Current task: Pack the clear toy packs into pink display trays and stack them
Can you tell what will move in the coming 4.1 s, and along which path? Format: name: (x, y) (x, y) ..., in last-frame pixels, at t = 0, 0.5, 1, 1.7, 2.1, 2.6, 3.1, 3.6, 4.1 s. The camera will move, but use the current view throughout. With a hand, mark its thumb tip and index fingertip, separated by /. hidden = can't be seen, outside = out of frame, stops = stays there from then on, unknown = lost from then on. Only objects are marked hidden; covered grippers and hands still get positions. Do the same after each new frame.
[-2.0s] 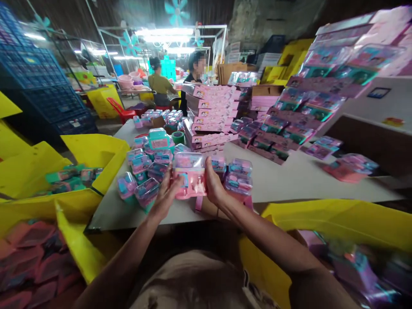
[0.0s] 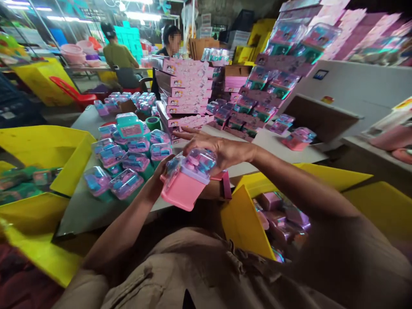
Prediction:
pink toy pack with clear lid: (188, 179) (193, 160) (191, 164) (194, 166) (192, 164) (196, 162) stops
pink cardboard display tray: (218, 186) (205, 184) (204, 184) (207, 181) (207, 181) (207, 181) (207, 181) (204, 185) (206, 182)
teal toy pack with clear lid: (136, 166) (136, 166) (136, 166) (136, 166) (136, 166) (132, 152) (184, 168) (220, 174) (223, 177)
right hand: (208, 181)/(185, 152) (198, 167)/(194, 150) (191, 167)/(186, 147) (210, 170)/(206, 153) (185, 156)/(180, 149) (129, 151)/(133, 141) (201, 175)/(183, 140) (220, 182)/(221, 163) (232, 179)/(228, 177)

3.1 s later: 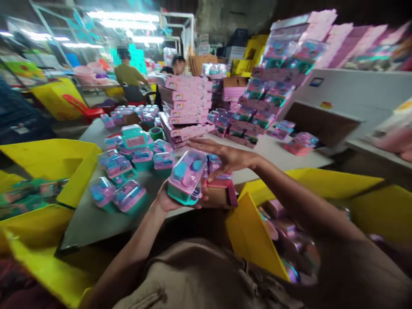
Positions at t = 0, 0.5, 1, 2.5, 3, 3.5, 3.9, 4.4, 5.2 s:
pink cardboard display tray: (220, 193) (208, 194) (210, 191) (214, 190) (214, 190) (214, 190) (214, 190) (211, 195) (207, 201)
teal toy pack with clear lid: (187, 177) (223, 183) (226, 186) stops
teal toy pack with clear lid: (130, 197) (130, 197) (130, 197) hidden (184, 185) (186, 178) (182, 190) (194, 183) (194, 186)
left hand: (181, 170)/(197, 176) (213, 194)/(208, 184) (213, 193)/(209, 186) unknown
right hand: (204, 183)/(185, 150) (224, 190)/(224, 171) (236, 187)/(232, 185) (251, 159)/(244, 156) (246, 165)/(240, 164) unknown

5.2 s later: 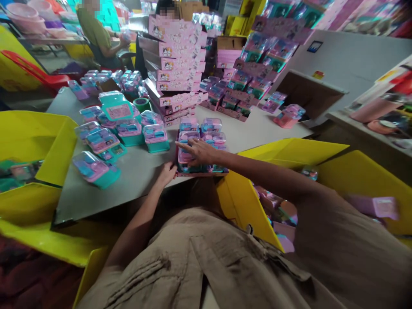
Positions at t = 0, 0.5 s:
left hand: (177, 164)/(179, 166) (199, 159)/(200, 143)
right hand: (186, 164)/(174, 142) (211, 161)/(208, 142)

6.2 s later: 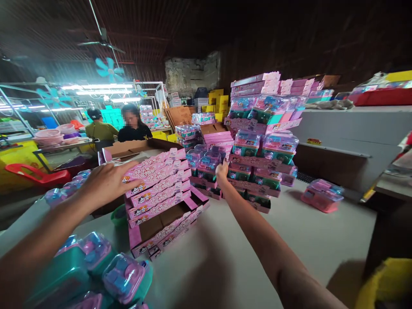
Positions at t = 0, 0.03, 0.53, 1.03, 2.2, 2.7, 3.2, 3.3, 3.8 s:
pink cardboard display tray: (143, 158) (143, 158) (139, 154) (127, 137) outside outside outside stops
left hand: (139, 181)/(135, 164) (139, 181)/(135, 164) (123, 163)/(127, 168) (71, 156)/(92, 162) outside (228, 276)/(231, 276) outside/(219, 282) outside/(228, 306) unknown
right hand: (210, 160)/(213, 155) (209, 162)/(211, 154) (206, 179)/(202, 168) (201, 190)/(194, 185) unknown

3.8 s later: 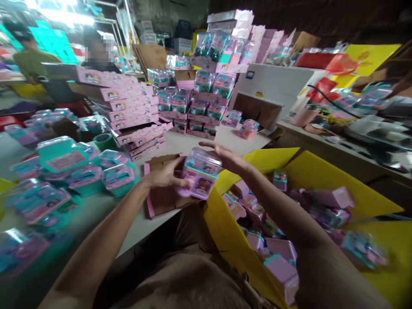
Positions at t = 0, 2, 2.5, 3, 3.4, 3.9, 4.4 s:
purple toy pack with clear lid: (200, 173) (173, 158) stops
purple toy pack with clear lid: hidden hidden hidden (248, 177) (193, 174) (173, 189) (173, 191)
left hand: (190, 188)/(195, 160) (161, 178)/(154, 166) (163, 187)/(160, 180) (176, 191)/(175, 183) (188, 187)/(184, 173) (169, 206)/(164, 188) (169, 210)/(162, 192)
right hand: (205, 151)/(198, 146) (263, 171)/(260, 170) (238, 216)/(232, 203) (248, 180)/(250, 169) (207, 181)/(195, 178) (185, 203)/(178, 189) (185, 208)/(178, 194)

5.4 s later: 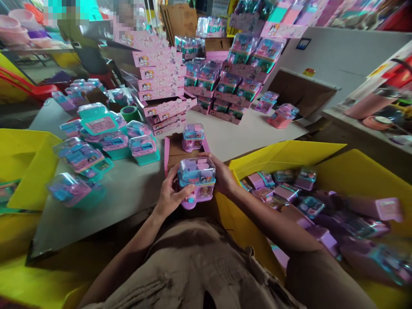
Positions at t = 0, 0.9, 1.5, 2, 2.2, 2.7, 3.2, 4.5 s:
pink cardboard display tray: (178, 153) (178, 153) (178, 153) (178, 153) (178, 153) (189, 160) (193, 163) (194, 175)
purple toy pack with clear lid: (196, 181) (192, 181) (171, 180) (169, 179) (179, 172) (177, 115) hidden (180, 148)
left hand: (194, 183)/(187, 163) (184, 186)/(188, 171) (169, 182)/(189, 186) (169, 183)/(184, 190) (162, 170)/(176, 169) (174, 161)/(169, 151) (168, 166)/(169, 161) (171, 164)/(173, 162)
right hand: (209, 153)/(197, 154) (205, 162)/(197, 154) (200, 162)/(192, 156) (190, 156)/(178, 156) (195, 147)/(183, 149) (183, 116)/(190, 106) unknown

